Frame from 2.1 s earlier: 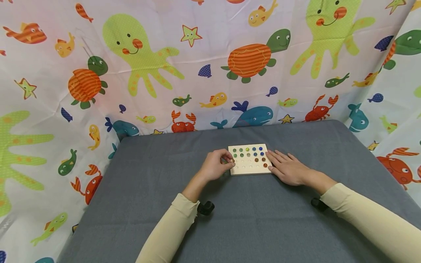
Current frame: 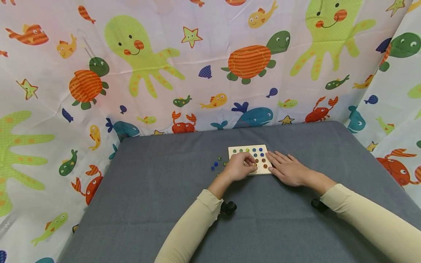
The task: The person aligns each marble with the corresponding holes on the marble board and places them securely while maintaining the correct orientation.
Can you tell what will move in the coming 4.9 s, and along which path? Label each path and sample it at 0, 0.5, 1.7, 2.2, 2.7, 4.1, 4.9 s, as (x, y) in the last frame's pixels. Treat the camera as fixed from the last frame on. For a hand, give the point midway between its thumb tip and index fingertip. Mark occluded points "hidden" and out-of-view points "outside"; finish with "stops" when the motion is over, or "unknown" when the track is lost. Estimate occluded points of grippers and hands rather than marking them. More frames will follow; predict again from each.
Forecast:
left hand: (257, 165) (259, 164) (250, 163) (225, 160) (215, 163) (216, 168) (215, 168)

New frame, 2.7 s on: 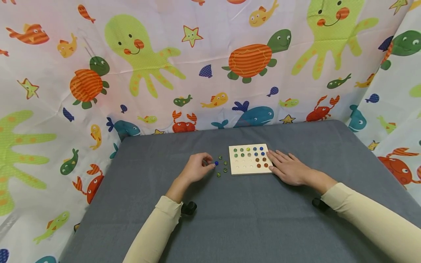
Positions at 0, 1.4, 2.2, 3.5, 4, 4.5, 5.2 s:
blue glass marble: hidden (213, 167) (213, 167) (224, 163) (231, 163) (235, 164) (240, 164)
left hand: (216, 162) (216, 167) (216, 168) (227, 163) (233, 164) (238, 164) (242, 164)

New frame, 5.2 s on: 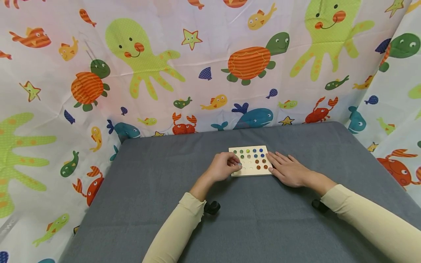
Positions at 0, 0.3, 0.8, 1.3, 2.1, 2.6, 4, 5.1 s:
blue glass marble: (240, 164) (243, 164) (247, 163) stops
left hand: (242, 165) (245, 164) (248, 164) (251, 163) (251, 160) (252, 161) (217, 163) (220, 166)

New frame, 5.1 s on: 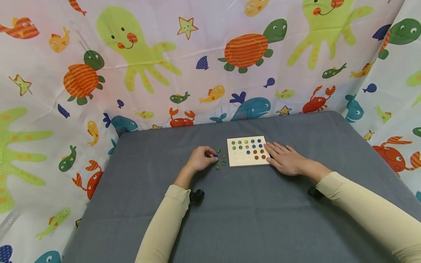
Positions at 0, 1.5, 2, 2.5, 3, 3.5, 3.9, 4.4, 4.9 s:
blue glass marble: (215, 156) (214, 153) (219, 152) (224, 151) (233, 151) (238, 151) (241, 151) (246, 153) (248, 155)
left hand: (219, 157) (217, 154) (222, 152) (227, 152) (235, 152) (241, 152) (244, 152) (247, 153) (250, 156)

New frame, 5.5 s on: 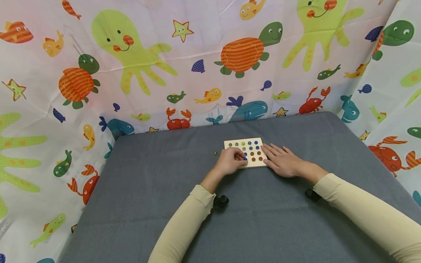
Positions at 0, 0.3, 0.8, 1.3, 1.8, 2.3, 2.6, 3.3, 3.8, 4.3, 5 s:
left hand: (247, 160) (248, 159) (248, 158) (244, 155) (225, 149) (218, 148) (218, 150) stops

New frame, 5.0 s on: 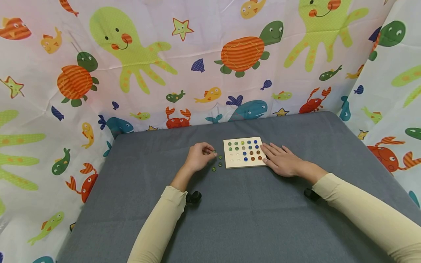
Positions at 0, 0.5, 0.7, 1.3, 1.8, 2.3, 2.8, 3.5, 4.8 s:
green glass marble: (216, 152) (219, 153) (222, 153) (227, 152) (231, 153) (234, 153) (237, 153) stops
left hand: (217, 152) (221, 153) (223, 153) (228, 153) (232, 153) (236, 154) (238, 153) (239, 153) (221, 153)

